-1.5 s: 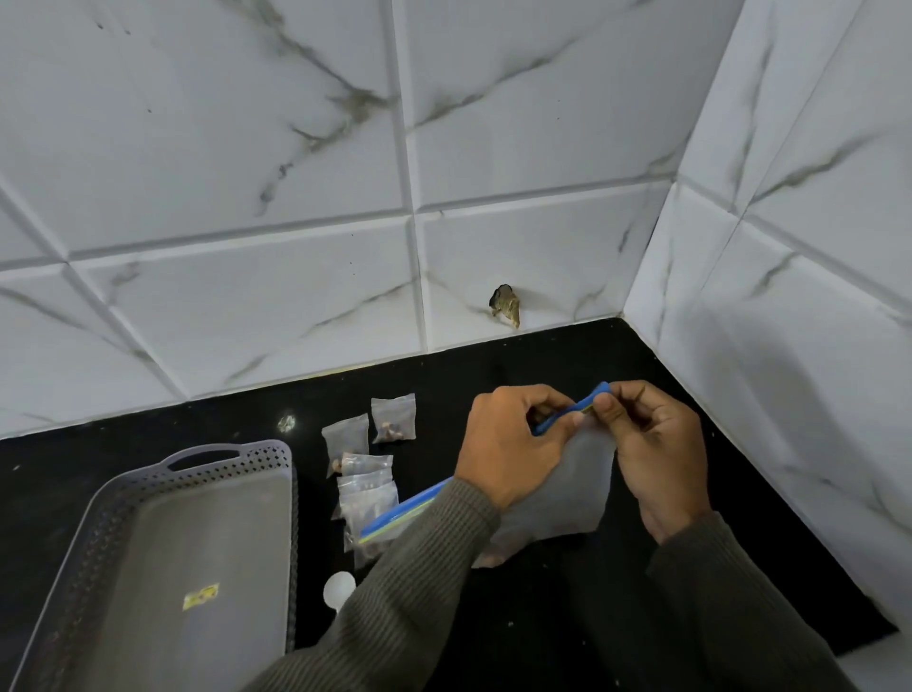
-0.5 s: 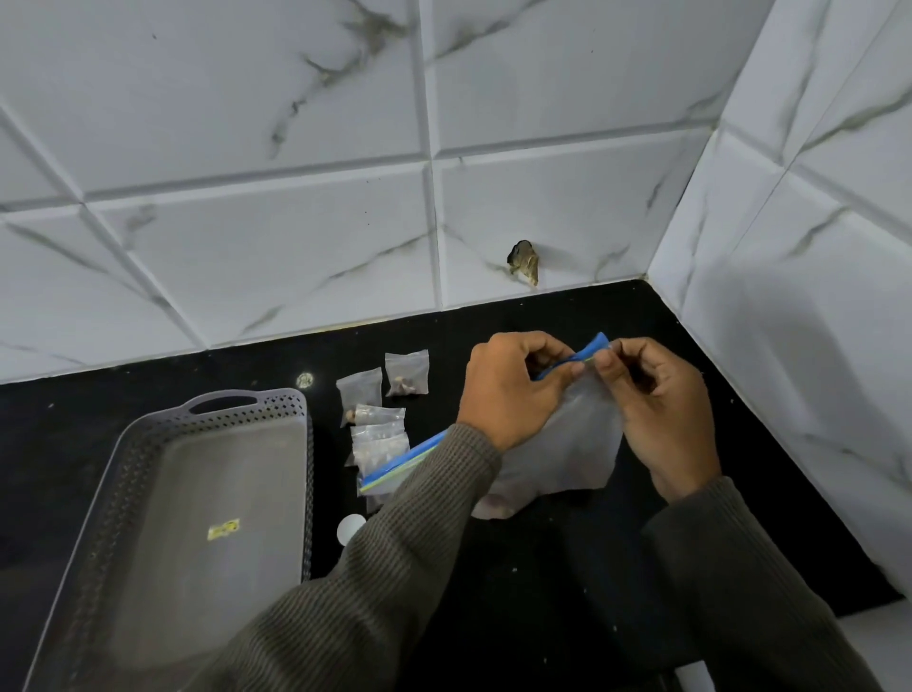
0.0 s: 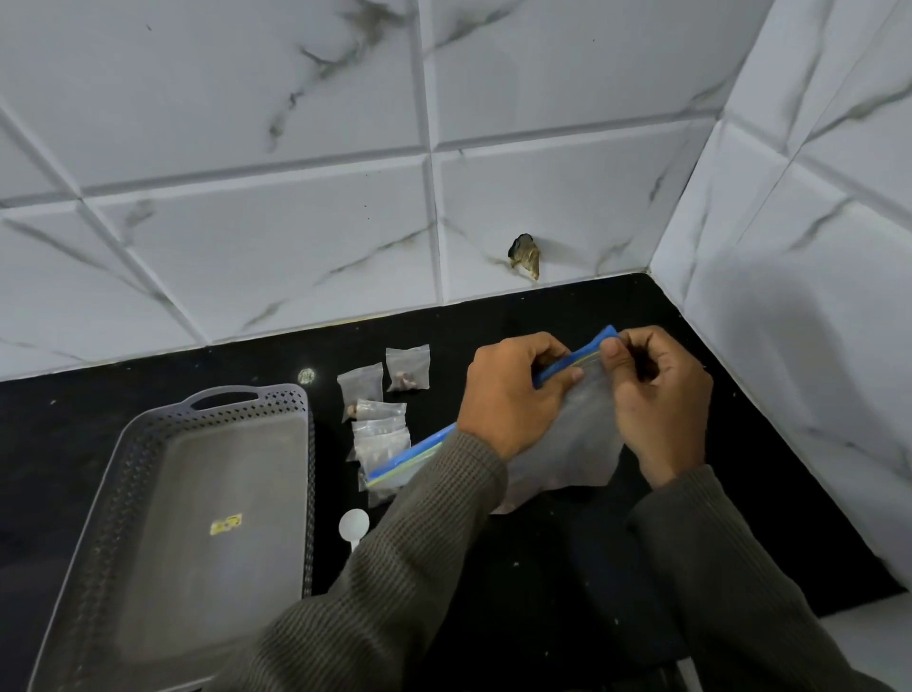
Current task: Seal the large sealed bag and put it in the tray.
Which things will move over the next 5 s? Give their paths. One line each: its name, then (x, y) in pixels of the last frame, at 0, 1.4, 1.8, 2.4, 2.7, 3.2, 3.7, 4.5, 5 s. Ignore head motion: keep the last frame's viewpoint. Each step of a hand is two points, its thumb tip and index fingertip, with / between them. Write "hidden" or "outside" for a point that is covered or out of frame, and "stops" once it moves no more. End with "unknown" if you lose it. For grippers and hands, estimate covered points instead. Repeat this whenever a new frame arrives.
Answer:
large zip bag with blue seal: (549, 445) (538, 439) (530, 436) (525, 435) (535, 435) (543, 462) (542, 465) (536, 461) (334, 448)
left hand: (575, 370)/(573, 359) (491, 418)/(473, 428) (445, 421)/(440, 422) (415, 416)/(405, 407) (436, 402)/(421, 375) (459, 421)/(451, 413) (485, 474)/(470, 446) (440, 426)/(445, 450) (202, 433)/(213, 464)
right hand: (607, 341)/(606, 344) (624, 341)/(625, 345) (632, 336)/(626, 337) (647, 340)/(634, 346) (656, 348)/(677, 349) (618, 420)/(643, 390) (597, 496)/(591, 446) (606, 403)/(595, 419) (387, 400)/(374, 411)

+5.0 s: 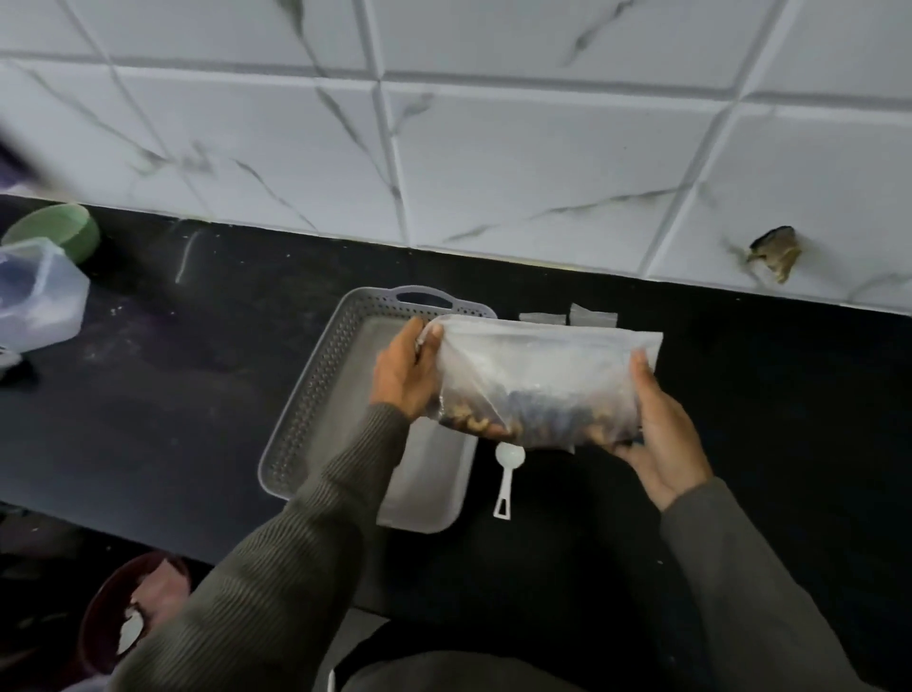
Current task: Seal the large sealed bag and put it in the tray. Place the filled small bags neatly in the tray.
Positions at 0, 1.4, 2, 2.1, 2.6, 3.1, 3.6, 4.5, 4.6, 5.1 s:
large zip bag with blue seal: (542, 382) (418, 334) (410, 340) stops
bunch of small filled bags: (549, 393) (549, 393) (549, 393) (549, 393) (558, 395) (557, 399) (568, 402) (367, 396) (365, 398) (376, 411)
left hand: (435, 324)/(433, 354) (400, 356)/(398, 299) (471, 375)/(477, 342) (508, 390)/(514, 359) (551, 416)/(531, 349) (543, 401)/(533, 361) (551, 378)/(557, 376) (341, 358)/(355, 367) (339, 363)/(348, 372) (323, 370)/(333, 385)
right hand: (633, 357)/(600, 362) (449, 378)/(456, 314) (526, 394)/(564, 366) (560, 404)/(600, 384) (562, 404)/(604, 380) (558, 397)/(575, 371) (574, 398)/(578, 385) (370, 387)/(386, 389) (366, 393)/(381, 398) (391, 405)/(398, 408)

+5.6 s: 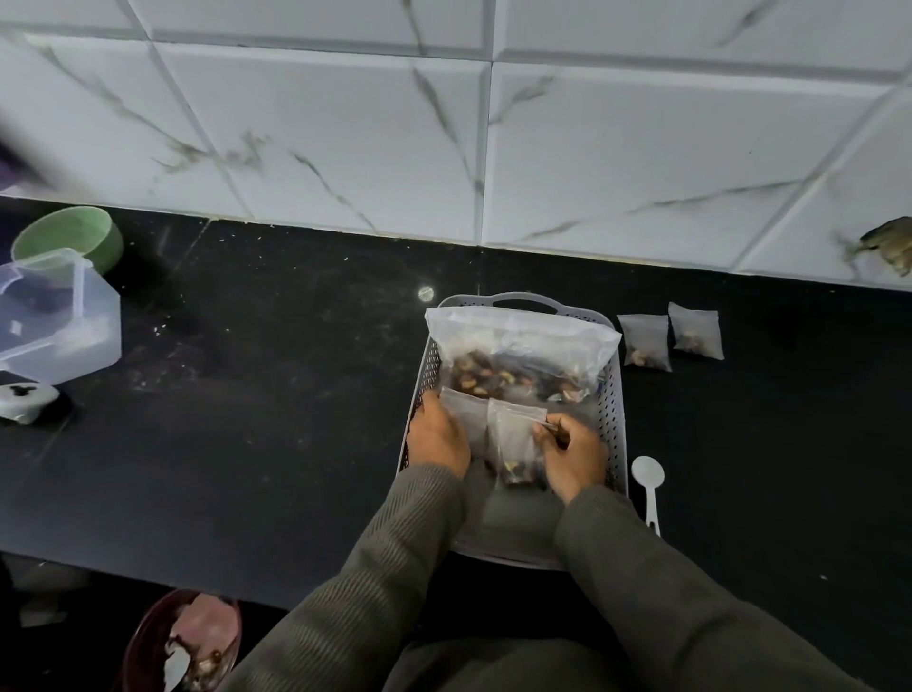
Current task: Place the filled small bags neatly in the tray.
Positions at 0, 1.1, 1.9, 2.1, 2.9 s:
bunch of small filled bags: (502, 439) (507, 429) (535, 422) stops
small filled clear bag: (646, 342) (646, 342) (660, 339) (665, 342) (492, 459)
small filled clear bag: (695, 331) (695, 331) (696, 328) (713, 333) (569, 464)
left hand: (445, 417)/(438, 401) (619, 399)/(612, 394) (664, 346)/(626, 328) (658, 345)/(650, 344) (485, 461)/(478, 451)
right hand: (533, 427)/(535, 427) (679, 364)/(680, 351) (703, 336)/(719, 330) (720, 340)/(723, 338) (576, 477)/(590, 435)

